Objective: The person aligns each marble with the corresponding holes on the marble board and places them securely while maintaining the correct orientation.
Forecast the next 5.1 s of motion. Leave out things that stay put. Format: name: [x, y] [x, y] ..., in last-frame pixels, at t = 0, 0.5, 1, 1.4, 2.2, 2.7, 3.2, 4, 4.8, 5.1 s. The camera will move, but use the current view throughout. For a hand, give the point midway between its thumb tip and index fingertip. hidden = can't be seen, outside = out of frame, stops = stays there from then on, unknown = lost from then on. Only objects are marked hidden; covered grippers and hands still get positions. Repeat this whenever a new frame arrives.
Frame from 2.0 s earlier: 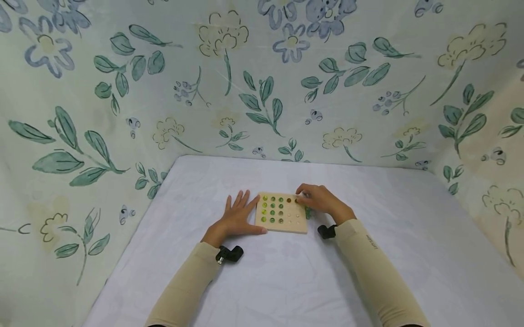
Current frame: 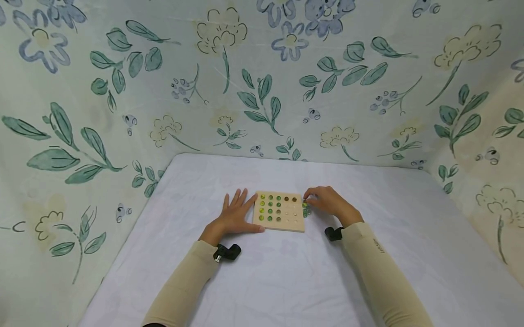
red glass marble: hidden hidden [309, 200] [310, 199] [310, 199] [301, 196] [291, 198] [287, 203] stops
right hand: [309, 202] [310, 203] [311, 204] [313, 204] [313, 204] [304, 199] [296, 201] [291, 205] stops

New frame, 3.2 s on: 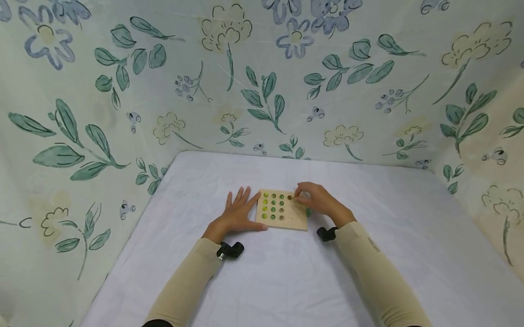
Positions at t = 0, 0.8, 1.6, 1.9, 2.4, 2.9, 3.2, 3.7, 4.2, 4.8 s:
right hand: [299, 200] [295, 204] [294, 205] [294, 205] [297, 203] [309, 201] [314, 204] [319, 205] [318, 206] [317, 208]

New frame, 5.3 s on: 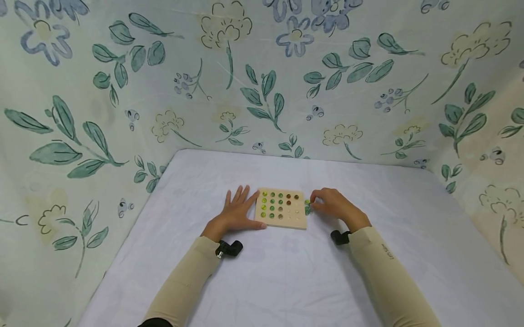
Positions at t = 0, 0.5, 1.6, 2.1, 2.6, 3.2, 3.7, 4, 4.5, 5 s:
dark green marble: [312, 203] [311, 201] [299, 202] stops
right hand: [316, 207] [315, 204] [304, 204] [303, 204] [302, 204] [303, 202] [308, 198] [311, 199] stops

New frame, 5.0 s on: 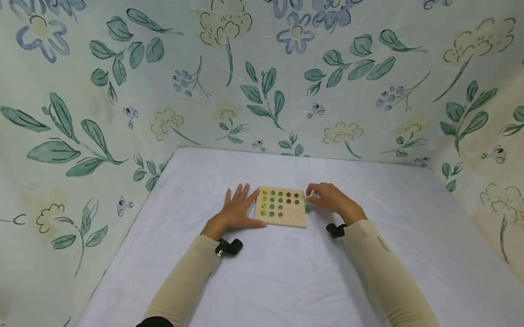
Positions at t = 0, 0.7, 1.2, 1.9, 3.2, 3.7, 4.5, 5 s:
yellow-green marble: [307, 202] [307, 200] [307, 200] [308, 198] [299, 205] stops
right hand: [312, 200] [312, 202] [311, 203] [312, 201] [303, 210] stops

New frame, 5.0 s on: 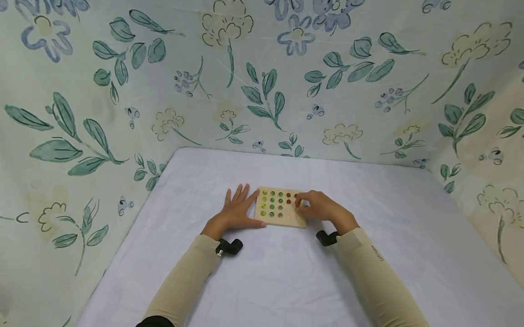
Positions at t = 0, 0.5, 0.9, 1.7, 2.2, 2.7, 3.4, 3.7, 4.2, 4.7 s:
right hand: [302, 210] [306, 208] [314, 207] [316, 209] [316, 210] [315, 211] [316, 210] [315, 209] [312, 212] [307, 217]

